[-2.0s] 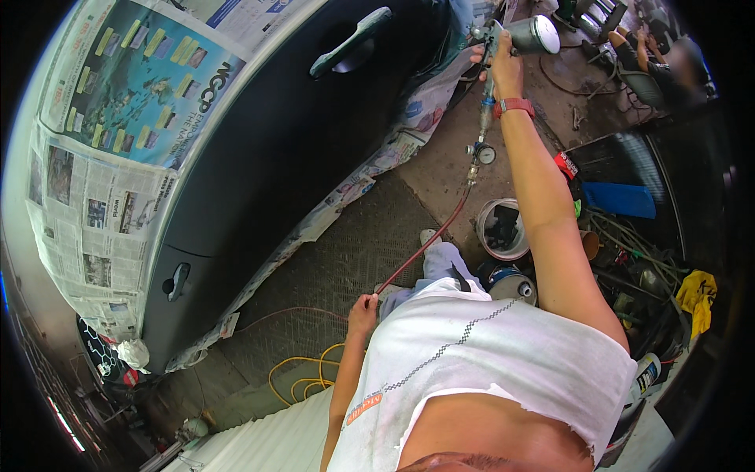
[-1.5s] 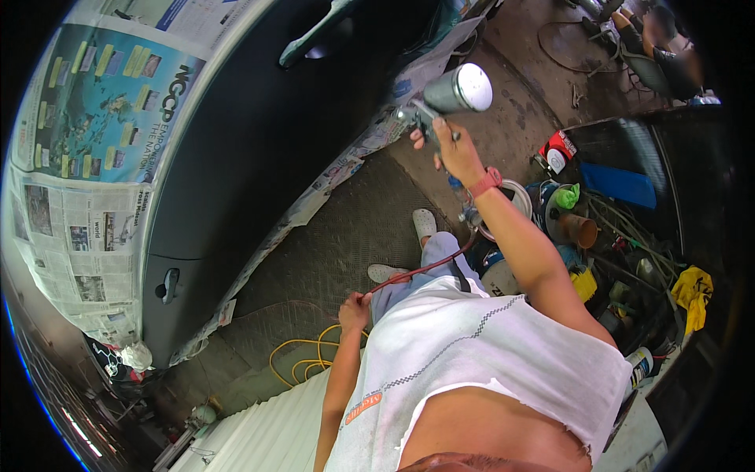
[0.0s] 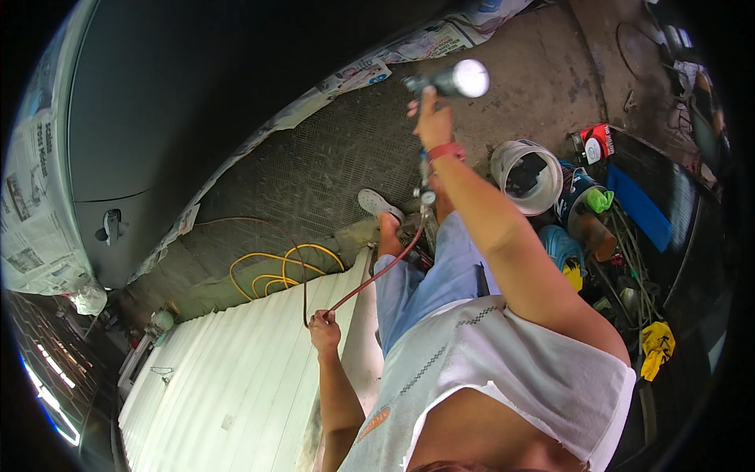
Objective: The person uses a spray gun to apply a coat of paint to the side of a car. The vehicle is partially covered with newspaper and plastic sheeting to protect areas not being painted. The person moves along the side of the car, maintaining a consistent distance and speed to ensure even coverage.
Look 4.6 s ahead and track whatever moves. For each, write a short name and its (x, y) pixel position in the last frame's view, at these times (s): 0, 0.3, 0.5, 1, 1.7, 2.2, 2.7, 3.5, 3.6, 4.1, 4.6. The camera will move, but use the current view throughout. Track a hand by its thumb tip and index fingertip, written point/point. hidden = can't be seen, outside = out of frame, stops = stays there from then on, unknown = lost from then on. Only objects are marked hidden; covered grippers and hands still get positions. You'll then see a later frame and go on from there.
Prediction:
silver spray gun with paint cup: (429, 87) (332, 188) (339, 201) (433, 210) (562, 88) (602, 83) (602, 69) hidden hidden hidden hidden
red air hose: (357, 289) (359, 287) (369, 267) (250, 307) hidden hidden hidden (417, 218) (418, 218) (424, 198) (421, 205)
left hand: (331, 313)/(326, 314) (337, 302)/(333, 301) (338, 280)/(337, 277) (322, 255)/(330, 248) (484, 149)/(496, 154) (524, 139)/(528, 145) (524, 138)/(530, 146) (386, 248)/(374, 247) (389, 248)/(376, 250) (389, 232)/(378, 233) (384, 240)/(372, 242)
right hand: (425, 88)/(414, 103) (322, 204)/(329, 176) (319, 225)/(334, 175) (398, 232)/(459, 167) (588, 96)/(570, 62) (644, 113)/(590, 75) (654, 101)/(589, 62) unknown

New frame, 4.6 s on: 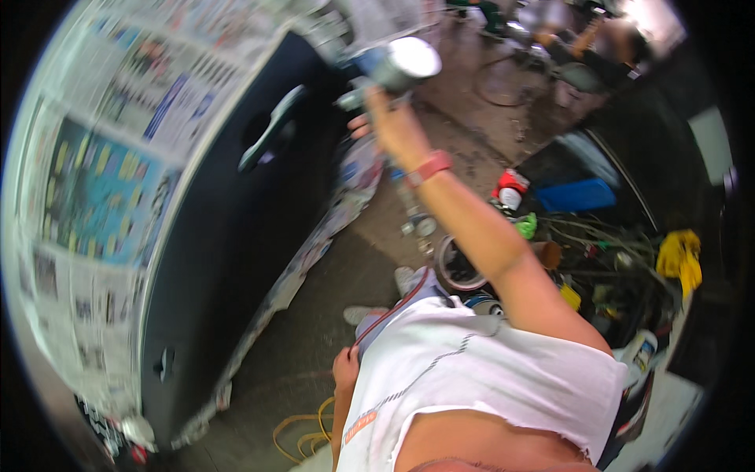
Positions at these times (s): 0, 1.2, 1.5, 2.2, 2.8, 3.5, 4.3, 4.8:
silver spray gun with paint cup: (372, 92) (283, 166) (302, 138) (170, 355) (291, 216) (379, 150) (222, 359) (316, 235)
red air hose: (380, 321) (382, 335) (375, 338) (352, 383) (373, 357) (365, 327) (256, 412) (406, 342)
left hand: (356, 349)/(352, 356) (364, 357)/(361, 362) (363, 359)/(361, 363) (344, 409)/(351, 411) (354, 378)/(352, 381) (345, 334)/(344, 326) (266, 373)/(269, 367) (391, 342)/(409, 341)
right hand: (372, 86)/(361, 100) (282, 148)/(278, 169) (297, 119)/(294, 140) (162, 357)/(175, 354) (287, 211)/(289, 214) (381, 136)/(368, 148) (213, 367)/(217, 363) (316, 230)/(313, 237)

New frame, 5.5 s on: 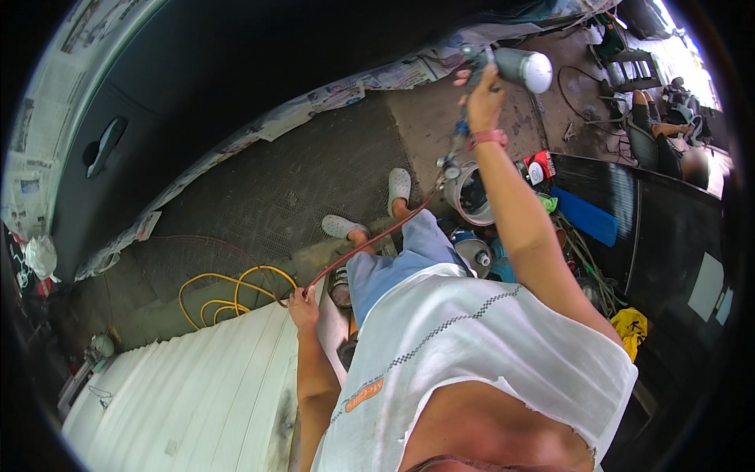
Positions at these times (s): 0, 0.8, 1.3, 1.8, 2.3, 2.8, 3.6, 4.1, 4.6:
silver spray gun with paint cup: (484, 64) (268, 131) (483, 69) (392, 92) (243, 159) (400, 98) (299, 134) (291, 137) (434, 90)
red air hose: (342, 260) (332, 294) (350, 258) (338, 285) (327, 307) (356, 281) (341, 301) (342, 300) (360, 270)
left hand: (313, 287)/(304, 290) (307, 319)/(300, 325) (324, 277)/(314, 280) (316, 306)/(309, 313) (309, 326)/(303, 331) (334, 297)/(325, 302) (323, 313)/(316, 317) (324, 311)/(317, 316) (343, 284)/(335, 288)
right hand: (490, 65)/(468, 68) (264, 141)/(262, 119) (491, 67)/(470, 71) (391, 97)/(382, 99) (238, 169)/(237, 152) (400, 103)/(391, 105) (295, 147)/(295, 130) (285, 144)/(284, 130) (433, 86)/(425, 90)

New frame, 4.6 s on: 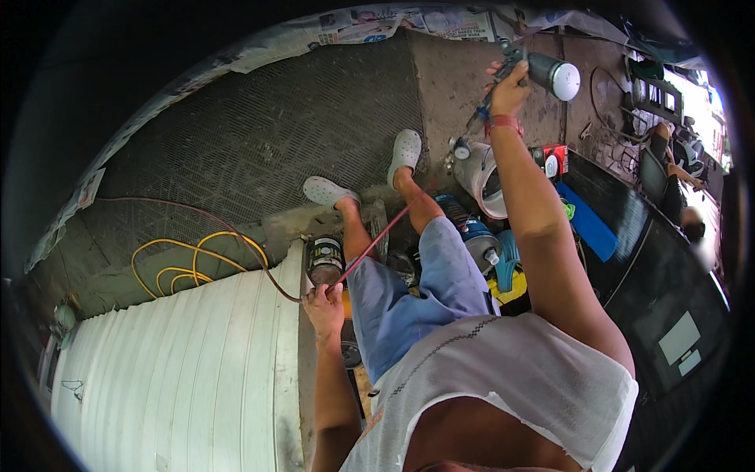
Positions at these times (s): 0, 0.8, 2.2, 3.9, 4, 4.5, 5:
silver spray gun with paint cup: (518, 64) (237, 96) (660, 112) hidden hidden hidden hidden
red air hose: (356, 262) (334, 284) (371, 224) (105, 340) (100, 341) (96, 341) (92, 344)
left hand: (339, 286)/(328, 289) (324, 305)/(317, 312) (322, 281)/(306, 285) (92, 367)/(93, 366) stops
right hand: (523, 61)/(502, 58) (229, 109)/(233, 91) (677, 116)/(651, 85) unknown

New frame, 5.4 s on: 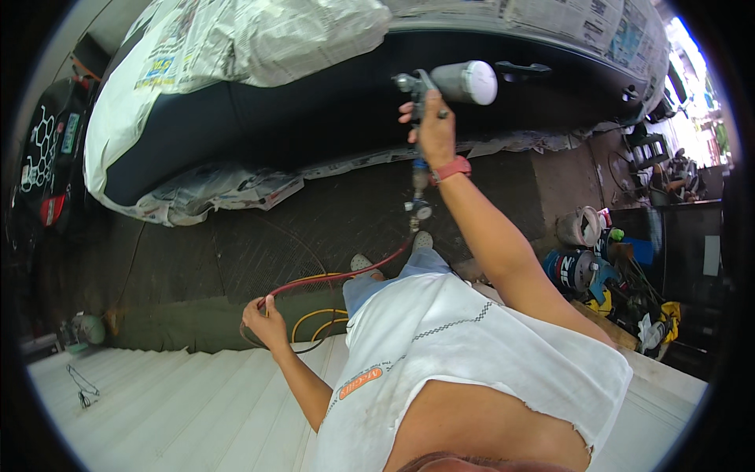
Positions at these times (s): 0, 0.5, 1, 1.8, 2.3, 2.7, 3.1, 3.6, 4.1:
silver spray gun with paint cup: (423, 91) (583, 105) (571, 126) (284, 164) (472, 151) (556, 147) (515, 152) (330, 195) (415, 172)
red air hose: (313, 278) (414, 235) (411, 244) (284, 324) (359, 294) (407, 268) (377, 281) (313, 327) (339, 309)
left hand: (269, 298)/(261, 301) (368, 238)/(356, 237) (366, 247)/(355, 250) (250, 336)/(245, 340) (324, 297)/(314, 296) (376, 276)/(363, 270) (347, 290)/(337, 291) (283, 337)/(277, 340) (310, 313)/(302, 313)
right hand: (431, 90)/(410, 96) (595, 103)/(575, 99) (578, 122)/(561, 121) (280, 170)/(281, 158) (476, 155)/(460, 155) (562, 148)/(544, 149) (518, 153)/(504, 155) (324, 204)/(325, 187) (406, 177)/(408, 164)

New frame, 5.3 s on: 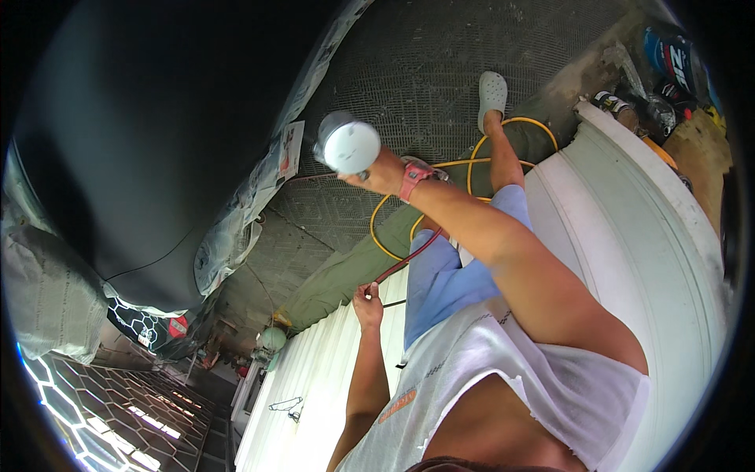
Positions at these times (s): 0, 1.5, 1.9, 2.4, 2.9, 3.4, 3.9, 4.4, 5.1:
silver spray gun with paint cup: (342, 156) (434, 6) (334, 141) (333, 101) outside hidden hidden hidden (261, 217)
red air hose: (399, 265) (424, 201) (408, 242) (419, 227) (440, 176) (419, 202) (422, 203) (424, 200) (370, 306)
left hand: (375, 282)/(373, 285) (410, 225)/(401, 228) (396, 256)/(391, 260) (402, 241)/(398, 243) (414, 198)/(405, 203) (374, 248)/(367, 255) (376, 264)/(374, 271) (379, 266)/(378, 269) (354, 334)/(355, 335)
right hand: (341, 178)/(336, 165) (421, 15)/outside (338, 158)/(337, 146) (335, 113)/(337, 105) outside unknown

